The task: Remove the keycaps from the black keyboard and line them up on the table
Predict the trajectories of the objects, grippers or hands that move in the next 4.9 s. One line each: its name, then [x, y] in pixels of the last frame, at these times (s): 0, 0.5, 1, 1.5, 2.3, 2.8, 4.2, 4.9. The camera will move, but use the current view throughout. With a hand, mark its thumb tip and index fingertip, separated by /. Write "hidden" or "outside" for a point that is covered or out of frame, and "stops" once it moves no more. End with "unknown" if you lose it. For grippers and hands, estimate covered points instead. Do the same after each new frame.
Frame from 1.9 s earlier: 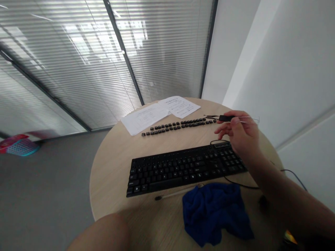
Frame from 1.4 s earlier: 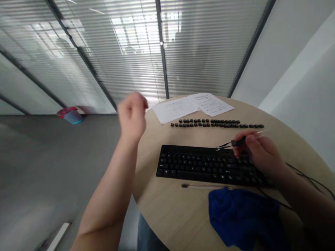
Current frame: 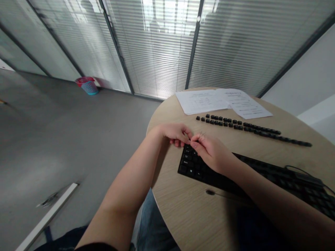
wire keycap puller with black handle: [197, 142] [199, 144] [201, 142] [201, 142] [195, 150] [199, 145] [206, 134] [240, 117]
wide black keycap: hidden hidden hidden hidden hidden hidden [197, 127] [192, 121]
left hand: [189, 147]/[190, 145] [189, 148]/[192, 146] [192, 146]/[192, 146] [192, 145]/[192, 147] [193, 145]/[193, 146] [192, 146]/[191, 146] [198, 130]/[200, 130] [191, 122]/[191, 122]
right hand: [190, 143]/[191, 149] [192, 147]/[191, 148] [192, 145]/[192, 147] [192, 145]/[192, 148] [187, 153]/[187, 154] [190, 147]/[190, 150] [202, 134]/[197, 134] [234, 112]/[225, 114]

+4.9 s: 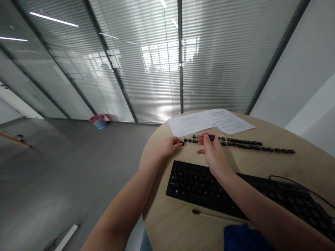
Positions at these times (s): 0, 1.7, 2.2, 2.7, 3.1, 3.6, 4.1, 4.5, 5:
wire keycap puller with black handle: [211, 138] hidden hidden hidden [297, 96] [265, 103] [256, 106] [244, 111] [228, 119]
left hand: [181, 145]/[182, 145] [181, 144]/[182, 142] [181, 139]/[180, 137] [181, 143]/[182, 142] stops

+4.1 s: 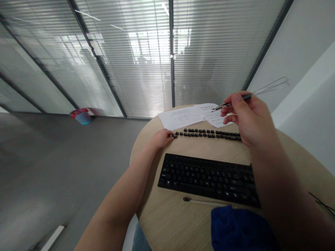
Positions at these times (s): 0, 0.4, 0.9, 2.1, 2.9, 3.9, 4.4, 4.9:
wire keycap puller with black handle: [243, 98] [232, 104] [217, 112] [180, 155] [178, 159] [180, 158] [179, 159] [179, 161]
left hand: [173, 138]/[174, 136] [173, 138]/[174, 135] [172, 138]/[175, 136] [172, 162]/[171, 159] [173, 163]/[173, 159] stops
right hand: [229, 93]/[227, 102] [219, 100]/[218, 108] [209, 106]/[207, 115] [173, 160]/[173, 164] stops

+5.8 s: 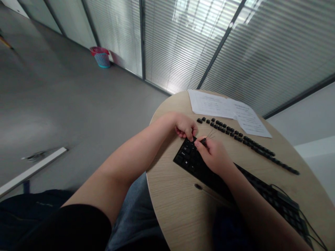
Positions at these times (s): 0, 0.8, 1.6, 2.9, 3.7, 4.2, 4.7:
wire keycap puller with black handle: [203, 142] [230, 138] [231, 138] hidden hidden hidden hidden
small black keycap: hidden [209, 140] [210, 129] [199, 133] [212, 143] [211, 135] [207, 128]
left hand: [190, 145]/[191, 139] [192, 143]/[192, 139] [212, 134]/[212, 133] [209, 120]/[210, 123] [202, 117]/[199, 121] [198, 110]/[195, 115] [198, 111]/[195, 115]
right hand: [195, 142]/[194, 147] [224, 135]/[220, 138] [227, 135]/[219, 135] [212, 126]/[210, 127] [214, 146]/[208, 143] [211, 133]/[208, 132] [205, 131]/[204, 128]

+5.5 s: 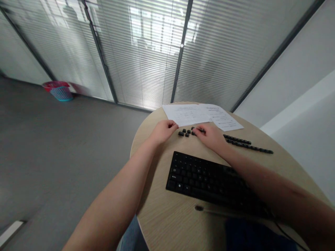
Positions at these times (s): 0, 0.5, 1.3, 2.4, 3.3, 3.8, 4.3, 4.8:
wire keycap puller with black handle: hidden [209, 151] [201, 158] [201, 162] [215, 153] [215, 154] [214, 150] [211, 150]
small black keycap: hidden hidden hidden hidden [198, 151] [199, 146] [198, 142] [196, 139]
left hand: [178, 126]/[177, 131] [186, 153]/[179, 153] [182, 162]/[181, 157] [182, 161]/[182, 158] [192, 154]/[194, 150] [197, 152]/[196, 148] [197, 146]/[193, 143] [195, 144]/[191, 140]
right hand: [195, 131]/[195, 134] [205, 150]/[203, 154] [193, 159]/[194, 165] [196, 159]/[195, 167] [217, 144]/[208, 153] [218, 151]/[207, 155] [215, 150]/[205, 152] [211, 150]/[200, 151]

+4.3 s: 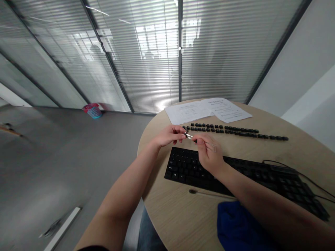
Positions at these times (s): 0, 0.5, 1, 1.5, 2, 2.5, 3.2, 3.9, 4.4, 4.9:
wire keycap puller with black handle: [198, 140] [196, 140] [198, 142] hidden hidden hidden hidden hidden hidden [246, 128]
small black keycap: [186, 135] [185, 133] [183, 135] [184, 133] [187, 136] [192, 132] [190, 131] stops
left hand: [187, 139]/[186, 136] [187, 137]/[185, 134] [185, 139]/[183, 135] [185, 137]/[188, 133] [188, 139]/[191, 138] [171, 115]/[172, 121] [175, 118]/[176, 122] [176, 119]/[176, 124] [175, 119]/[176, 124] [172, 117]/[174, 122]
right hand: [198, 140]/[191, 142] [195, 140]/[188, 142] [198, 139]/[190, 143] [192, 139]/[182, 135] [190, 139]/[186, 134] [194, 134]/[193, 132] [192, 133]/[191, 131] [192, 133]/[191, 131] [192, 130]/[192, 128] [241, 111]/[229, 123]

